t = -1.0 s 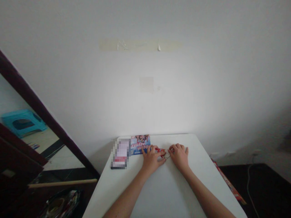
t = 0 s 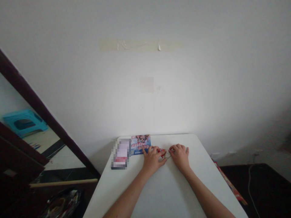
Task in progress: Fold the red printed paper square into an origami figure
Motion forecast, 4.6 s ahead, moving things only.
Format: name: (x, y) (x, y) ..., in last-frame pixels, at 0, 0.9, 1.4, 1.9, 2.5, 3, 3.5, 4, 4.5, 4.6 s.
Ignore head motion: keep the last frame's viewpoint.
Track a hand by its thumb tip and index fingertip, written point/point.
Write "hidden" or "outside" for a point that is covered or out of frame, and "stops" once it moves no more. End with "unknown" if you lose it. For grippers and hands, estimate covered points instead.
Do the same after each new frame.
right hand: (171, 150)/(170, 150) (175, 154)/(174, 154) (173, 152)/(171, 155) (168, 158)/(164, 152) (174, 154)/(175, 158) (175, 156)/(170, 156) (178, 162)/(171, 157) (173, 154)/(171, 152) (170, 151)/(171, 150) (170, 151)/(170, 151)

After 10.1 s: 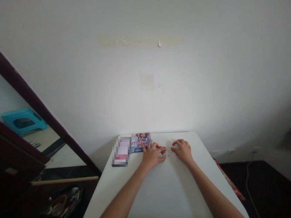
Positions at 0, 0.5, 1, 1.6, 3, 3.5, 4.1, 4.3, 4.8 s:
right hand: (173, 148)/(173, 145) (175, 148)/(174, 146) (176, 147)/(174, 146) (177, 146)/(175, 145) (173, 149)/(172, 147) (172, 149)/(171, 147) (170, 153)/(170, 149) (170, 154)/(170, 148) (168, 156)/(169, 150)

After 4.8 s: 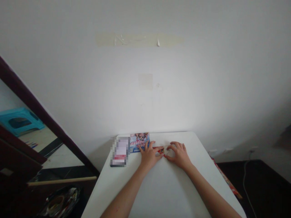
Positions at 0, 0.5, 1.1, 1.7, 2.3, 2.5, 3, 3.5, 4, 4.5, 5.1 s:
right hand: (166, 156)/(168, 149) (169, 151)/(169, 148) (171, 147)/(171, 147) (168, 154)/(169, 147) (167, 156)/(169, 147) (169, 152)/(170, 147) (169, 155)/(168, 155) (169, 151)/(168, 151) (171, 145)/(170, 145) (172, 144)/(171, 143) (173, 145)/(173, 145)

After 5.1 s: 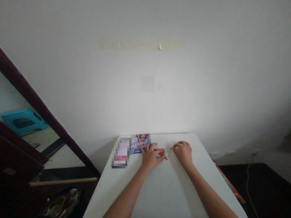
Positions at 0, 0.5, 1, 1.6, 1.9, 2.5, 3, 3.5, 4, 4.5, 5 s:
red printed folded paper: (165, 153) (165, 153) (165, 153) (165, 153) (165, 152) (166, 155) (167, 146) (165, 146) (166, 148) stops
right hand: (175, 147)/(174, 147) (172, 151)/(172, 146) (168, 158)/(171, 145) (168, 156)/(170, 146) (171, 152)/(169, 146) (172, 152)/(170, 152) (174, 148)/(175, 148) (168, 152)/(169, 152) (168, 152)/(168, 148) stops

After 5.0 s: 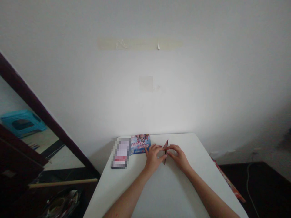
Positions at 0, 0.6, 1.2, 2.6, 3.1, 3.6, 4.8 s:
right hand: (168, 152)/(167, 148) (167, 152)/(166, 149) (169, 152)/(167, 148) (172, 154)/(166, 151) (170, 157)/(166, 152) stops

